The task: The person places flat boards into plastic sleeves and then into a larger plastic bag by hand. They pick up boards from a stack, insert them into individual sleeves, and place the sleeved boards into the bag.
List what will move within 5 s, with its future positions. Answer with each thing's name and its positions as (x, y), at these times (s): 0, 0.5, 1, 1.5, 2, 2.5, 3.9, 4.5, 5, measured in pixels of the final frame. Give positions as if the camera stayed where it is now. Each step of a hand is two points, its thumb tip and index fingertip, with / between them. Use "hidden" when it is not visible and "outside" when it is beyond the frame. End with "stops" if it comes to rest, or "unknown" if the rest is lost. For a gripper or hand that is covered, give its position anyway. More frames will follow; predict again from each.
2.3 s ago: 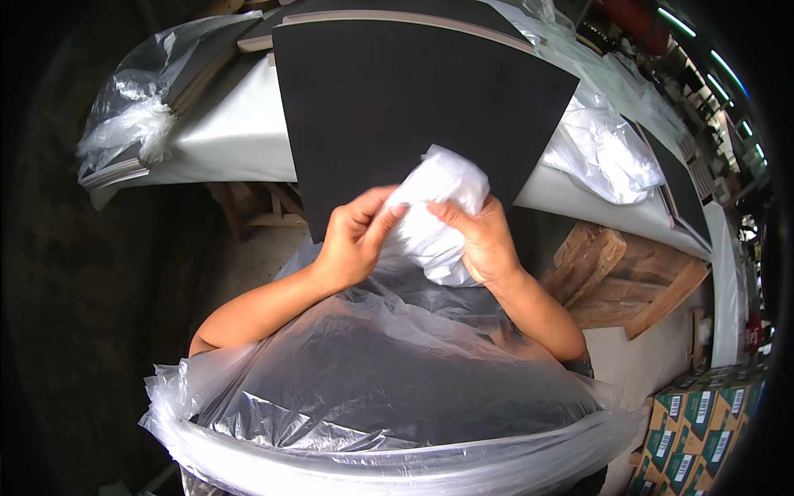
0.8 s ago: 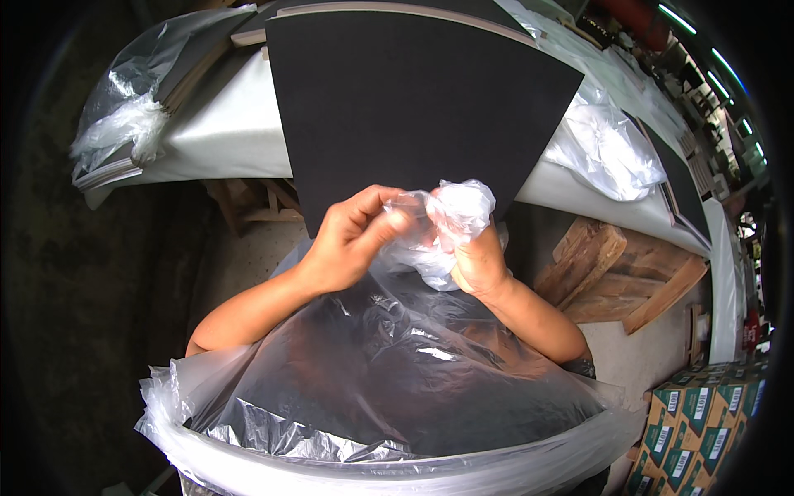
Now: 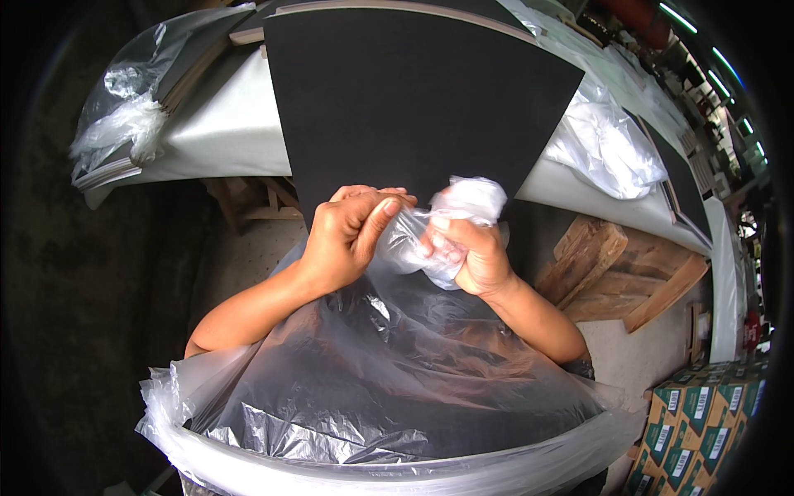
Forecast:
bunch of clear plastic sleeves: (453, 229) (513, 257) (545, 256) (453, 317) (512, 192) (624, 265) (424, 206) (439, 223) (438, 220)
black and white flat board: (416, 122) (416, 122) (416, 122) (416, 122) (398, 124) (411, 280) (376, 360) stops
clear plastic sleeve: hidden (409, 204) (475, 233) (437, 209) (415, 45) (421, 270) (377, 366) stops
left hand: (399, 204)/(404, 203) (344, 200)/(362, 209) (328, 259)/(320, 255) (276, 206)/(308, 191) (238, 60)/(262, 6) (229, 249)/(249, 230) (399, 197)/(399, 191) (399, 215)/(398, 218) (396, 206)/(400, 214)
right hand: (450, 221)/(438, 208) (513, 240)/(497, 217) (587, 176)/(570, 184) (575, 196)/(567, 175) (588, 96)/(574, 57) (601, 275)/(602, 265) (429, 177)/(393, 151) (428, 198)/(426, 199) (427, 200)/(427, 202)

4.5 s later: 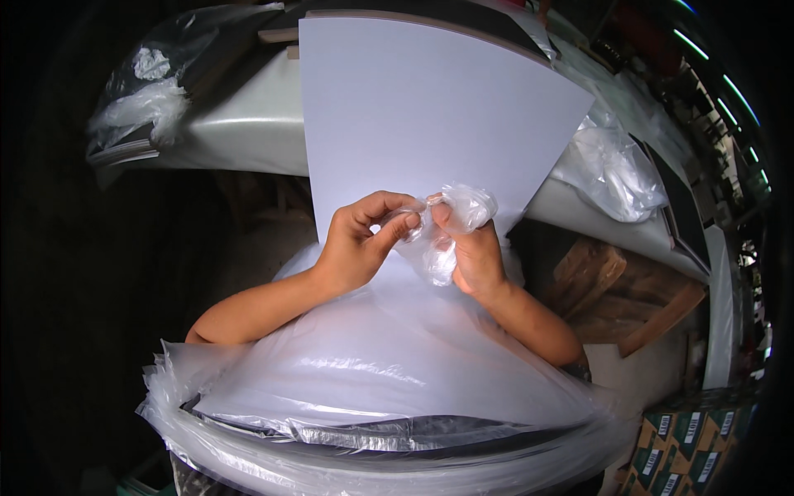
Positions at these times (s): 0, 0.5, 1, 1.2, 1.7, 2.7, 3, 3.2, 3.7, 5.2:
bunch of clear plastic sleeves: (449, 229) (449, 227) (444, 232) (444, 235) (456, 236) (506, 202) (599, 180) (541, 237) (579, 204) (590, 238)
clear plastic sleeve: hidden hidden hidden hidden hidden (450, 264) (477, 228) (379, 216) (448, 233) (449, 81)
left hand: (413, 219)/(410, 222) (410, 210)/(413, 219) (405, 213)/(408, 224) (408, 211)/(412, 223) (419, 227)/(422, 232) (417, 303)/(403, 310) (350, 270)/(346, 270) (261, 135)/(290, 155) (301, 216)/(328, 217) (226, 66)/(246, 15)
right hand: (441, 204)/(439, 206) (440, 207)/(440, 209) (438, 216)/(434, 212) (441, 217)/(435, 218) (449, 221)/(441, 229) (481, 221)/(475, 212) (584, 200)/(558, 187) (544, 245)/(534, 225) (591, 218)/(564, 184) (646, 163)/(653, 115)

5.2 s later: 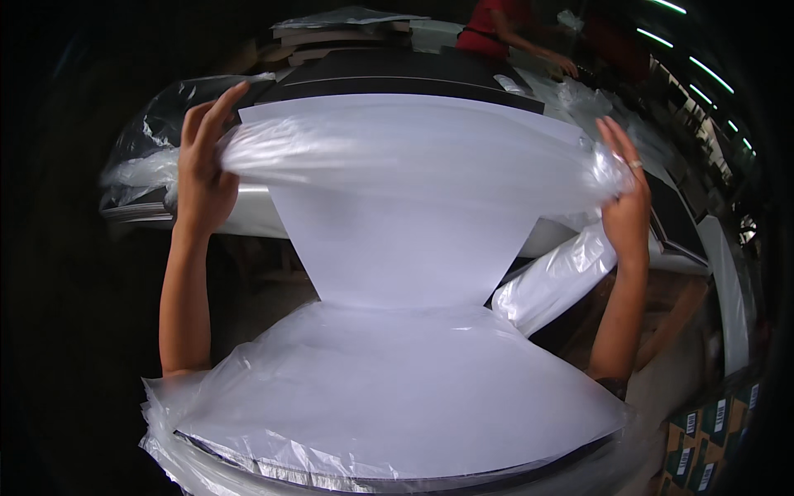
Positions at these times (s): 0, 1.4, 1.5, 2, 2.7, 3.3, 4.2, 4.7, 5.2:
bunch of clear plastic sleeves: (564, 267) (541, 269) (510, 223) (449, 233) (429, 257) (422, 281) (421, 289) stops
black and white flat board: (403, 211) (394, 407) stops
clear plastic sleeve: (416, 155) (394, 409) stops
left hand: (233, 151)/(246, 107) (302, 287)/(297, 279) (334, 258)/(345, 218) (415, 275)/(405, 262) (409, 272)/(398, 256) (405, 259)/(405, 257) (402, 266)/(401, 270) (405, 265)/(404, 271) (398, 263)/(396, 269)
right hand: (609, 184)/(607, 137) (548, 241)/(539, 230) (520, 217)/(483, 182) (435, 222)/(424, 205) (434, 228)/(427, 220) (420, 270)/(420, 255) (431, 272)/(428, 258) (428, 271)/(428, 258) (426, 270)/(424, 266)

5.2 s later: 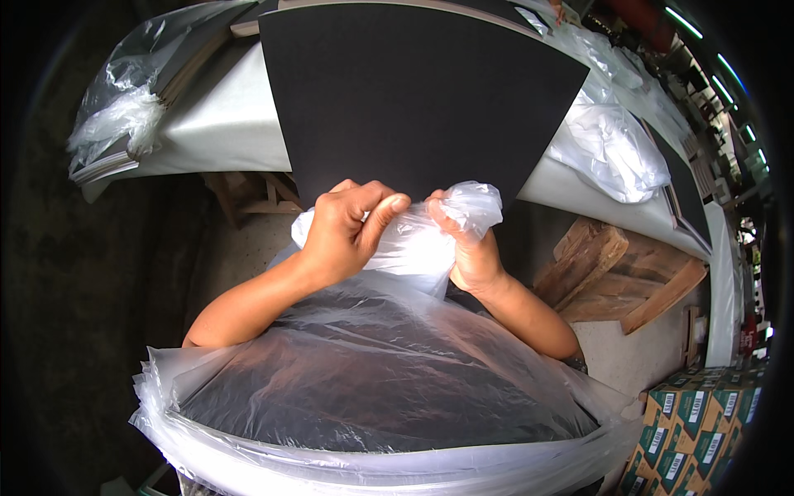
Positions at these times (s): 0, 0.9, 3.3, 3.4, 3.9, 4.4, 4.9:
bunch of clear plastic sleeves: (428, 233) (480, 259) (592, 235) (604, 234) (520, 229) (557, 213) (450, 205)
black and white flat board: (412, 112) (412, 112) (416, 263) (416, 241) (408, 329) (398, 342) (398, 342)
clear plastic sleeve: hidden (391, 183) (415, 252) (416, 235) (407, 325) (398, 346) (398, 346)
left hand: (399, 201)/(395, 207) (252, 163)/(285, 170) (272, 208)/(283, 205) (270, 208)/(279, 209) (295, 245)/(303, 245) (290, 199)/(292, 197) (408, 187)/(398, 204)
right hand: (434, 211)/(431, 205) (560, 220)/(547, 208) (595, 241)/(586, 222) (603, 244)/(592, 223) (508, 244)/(502, 239) (586, 164)/(559, 145) (446, 184)/(428, 160)

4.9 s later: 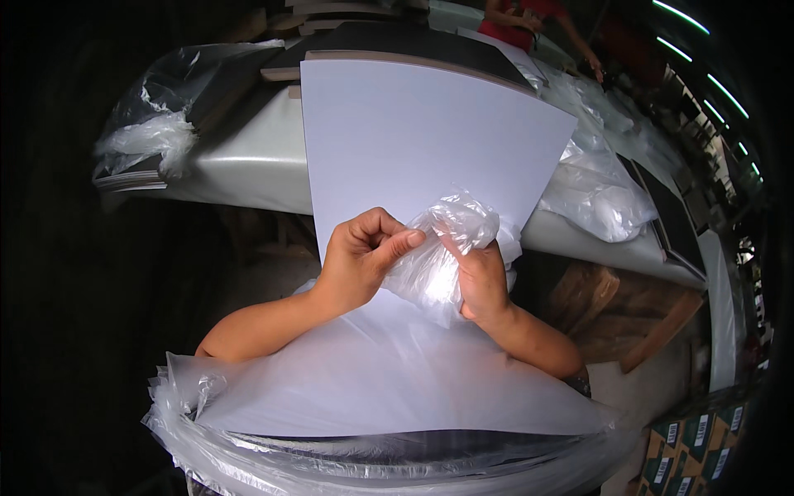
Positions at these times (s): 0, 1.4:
right hand: (446, 230)/(432, 210) (442, 235)/(435, 228)

